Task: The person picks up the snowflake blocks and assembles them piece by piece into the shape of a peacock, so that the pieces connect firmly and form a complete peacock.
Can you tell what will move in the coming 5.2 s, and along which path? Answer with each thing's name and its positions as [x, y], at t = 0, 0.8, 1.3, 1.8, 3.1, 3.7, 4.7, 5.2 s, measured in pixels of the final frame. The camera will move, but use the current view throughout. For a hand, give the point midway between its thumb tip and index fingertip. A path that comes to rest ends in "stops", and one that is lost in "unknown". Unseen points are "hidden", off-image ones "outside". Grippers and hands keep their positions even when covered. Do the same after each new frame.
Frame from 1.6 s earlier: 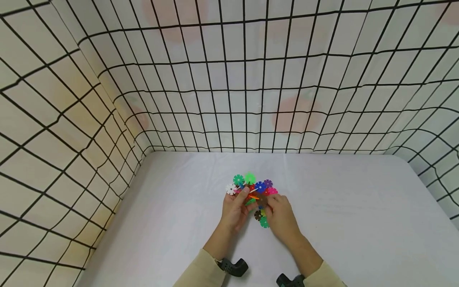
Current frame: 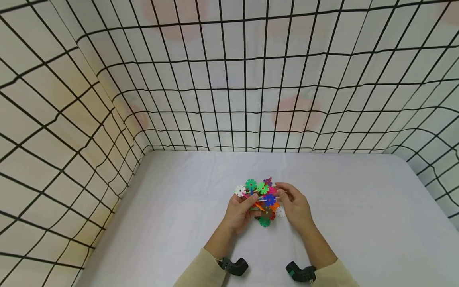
crimson snowflake block: [270, 182] [258, 175] [258, 176] [261, 179] hidden [264, 180] hidden hidden
yellow snowflake block: hidden hidden [263, 217] [273, 192] [270, 192] [268, 185] [275, 200] [275, 205]
green snowflake block: [265, 222] [265, 222] [265, 222] [265, 222] hidden [268, 220] [277, 196] [277, 194]
right hand: [279, 186] [269, 209] [268, 211] [278, 192] [276, 192] [269, 213] [281, 195] [281, 192]

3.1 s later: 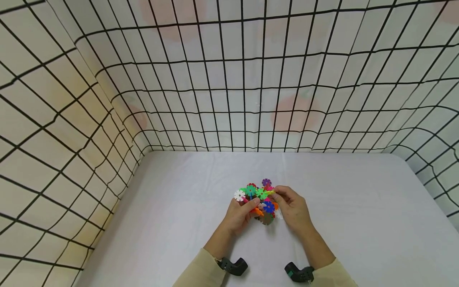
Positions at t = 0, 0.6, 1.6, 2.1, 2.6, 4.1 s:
yellow snowflake block: [269, 192] [267, 185] [274, 200] [274, 205] [274, 209] [263, 187]
green snowflake block: hidden [267, 220] [276, 195] [277, 194] [274, 197] [255, 177]
left hand: [263, 195] [256, 190] [262, 195] [264, 198] [264, 197] [251, 187]
right hand: [275, 192] [268, 213] [280, 194] [281, 191] [279, 193] [278, 201]

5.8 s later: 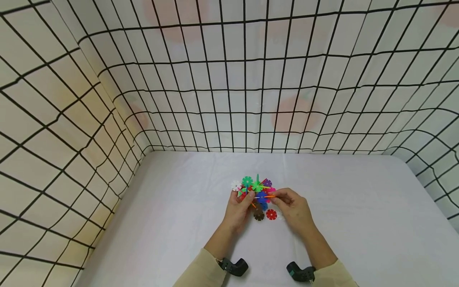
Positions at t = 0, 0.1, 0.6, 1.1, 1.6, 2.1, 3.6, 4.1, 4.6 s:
crimson snowflake block: [259, 178] [258, 177] [255, 174] [252, 173] [248, 172] [249, 173] hidden hidden hidden
yellow snowflake block: [266, 187] [266, 187] [261, 178] [258, 177] [255, 176] [255, 177] [270, 189] stops
green snowflake block: [257, 178] [257, 178] [249, 173] [245, 173] [242, 172] [242, 173] [260, 180] stops
orange snowflake block: [270, 196] [270, 196] [270, 188] [267, 185] [265, 183] [264, 183] [277, 201] stops
dark blue snowflake block: hidden hidden hidden [263, 209] [263, 208] hidden [275, 194] [273, 194] [272, 196]
left hand: [253, 186] [254, 186] [256, 189] [255, 188] [253, 186] [252, 186] [262, 197] stops
right hand: [274, 196] [275, 196] [273, 196] [264, 212] [262, 210] [268, 202] [280, 189] [279, 190] [279, 192]

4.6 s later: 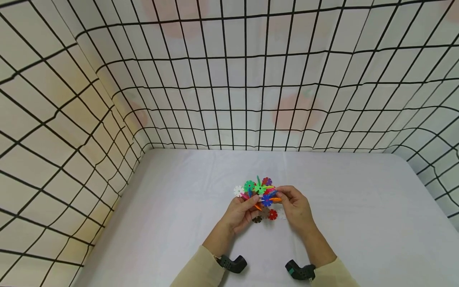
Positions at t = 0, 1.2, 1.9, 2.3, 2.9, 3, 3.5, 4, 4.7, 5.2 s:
multicolored snowflake block peacock assembly: [255, 197] [255, 192] [249, 188] [248, 188] [248, 189] [249, 189] [249, 190] [251, 192] [246, 189] [250, 191]
crimson snowflake block: hidden [259, 176] [248, 170] [247, 171] [249, 171] [251, 172] [253, 173] [256, 175] [245, 171] [253, 175]
yellow snowflake block: [269, 187] [263, 180] [256, 174] [253, 174] [256, 175] [257, 176] [258, 178] [261, 179] [251, 174] [258, 179]
green snowflake block: [258, 179] [253, 176] [242, 171] [240, 173] [242, 173] [244, 173] [245, 173] [249, 175] [238, 173] [246, 175]
orange snowflake block: [276, 199] [273, 191] [266, 182] [265, 181] [266, 183] [268, 183] [267, 184] [269, 187] [263, 181] [268, 188]
dark blue snowflake block: [272, 195] [269, 185] [260, 178] [258, 177] [260, 178] [262, 179] [262, 180] [264, 183] [257, 177] [263, 184]
light blue snowflake block: [262, 208] [262, 208] [262, 208] [263, 209] [273, 188] [272, 188] [270, 191] [271, 192] [264, 188] [268, 195]
left hand: [263, 196] [260, 192] [254, 186] [254, 185] [256, 186] [257, 186] [258, 188] [259, 190] [254, 184] [254, 188]
right hand: [279, 191] [281, 187] [265, 207] [265, 207] [277, 190] [276, 190] [274, 192] [275, 193] [268, 197] [270, 198]

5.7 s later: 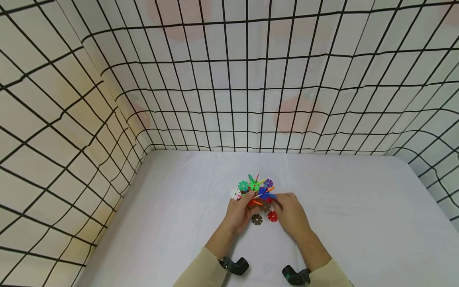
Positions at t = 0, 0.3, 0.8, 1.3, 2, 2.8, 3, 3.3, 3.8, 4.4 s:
multicolored snowflake block peacock assembly: [253, 194] [255, 192] [255, 194] [259, 200] [262, 203] [257, 200] [257, 199] [259, 201] [262, 204] [264, 206]
crimson snowflake block: [257, 178] [261, 177] [267, 189] [273, 200] [276, 206] hidden hidden hidden [275, 210] [277, 213]
yellow snowflake block: [262, 183] hidden hidden hidden [272, 212] [267, 206] [266, 206] [268, 208] [270, 215] [271, 218]
green snowflake block: [250, 178] [255, 176] [261, 178] [270, 193] [273, 200] [268, 193] [268, 192] [270, 195] [275, 202] [276, 205]
orange snowflake block: [270, 189] [273, 193] [267, 204] [261, 217] [262, 222] [260, 217] [260, 217] [260, 219] [262, 224] [263, 227]
light blue snowflake block: [271, 197] [271, 199] [263, 209] [260, 215] [255, 223] [254, 218] [254, 218] [253, 219] [255, 224] [256, 226]
bright pink snowflake block: hidden hidden [275, 194] [279, 188] [273, 192] [267, 189] [266, 189] [269, 192] [274, 197] [276, 200]
red snowflake block: [273, 216] [273, 216] [273, 216] [273, 216] [273, 216] [273, 216] [272, 217] [273, 215] [278, 192] [277, 194]
left hand: [258, 189] [258, 190] [253, 187] [256, 190] [262, 194] [256, 190] [254, 190] [257, 191] [265, 194] [265, 198]
right hand: [273, 199] [277, 197] [278, 194] [283, 187] [278, 192] [275, 200] [274, 211] [275, 216] [283, 193] [282, 192]

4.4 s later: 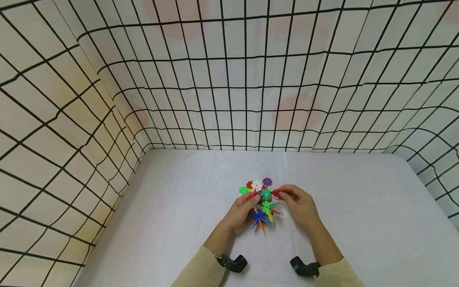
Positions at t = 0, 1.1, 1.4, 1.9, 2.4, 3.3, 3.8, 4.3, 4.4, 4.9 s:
multicolored snowflake block peacock assembly: [263, 205] [262, 204] [262, 204] [264, 208] [265, 212] [264, 212] [260, 198] [256, 192] [254, 189] [249, 186]
crimson snowflake block: [276, 212] [275, 210] [275, 210] [277, 217] [277, 223] [276, 225] hidden hidden hidden [254, 170]
yellow snowflake block: [270, 217] [269, 215] [270, 215] [271, 221] [271, 226] [268, 227] [272, 205] [268, 190] [266, 184] [259, 176]
green snowflake block: [275, 204] [273, 202] [274, 202] [277, 209] [278, 215] [277, 217] hidden hidden hidden [247, 170]
orange snowflake block: [262, 226] [261, 224] [261, 225] [261, 230] [260, 234] [258, 235] [266, 216] [268, 204] [270, 197] [267, 184]
light blue snowflake block: [255, 225] [254, 223] [254, 223] [254, 228] [253, 230] [250, 231] [260, 218] [263, 208] [266, 202] hidden
bright pink snowflake block: [275, 199] [274, 197] [274, 197] [278, 205] [278, 210] [278, 211] [268, 193] [260, 176] [255, 172] [241, 170]
red snowflake block: [276, 193] [273, 190] [274, 190] [278, 197] [281, 203] [280, 205] [267, 187] [255, 171] [249, 169] [234, 171]
white snowflake block: [283, 214] [283, 214] [284, 212] [286, 193] [281, 195] [278, 197] hidden hidden hidden hidden
left hand: [264, 196] [262, 195] [264, 195] [267, 200] [269, 204] [270, 205] [261, 192] [254, 186] [253, 186] [252, 183]
right hand: [281, 191] [281, 214] [282, 215] [286, 192] [282, 194] [279, 196] [281, 190] [271, 196] [268, 198] [268, 200]

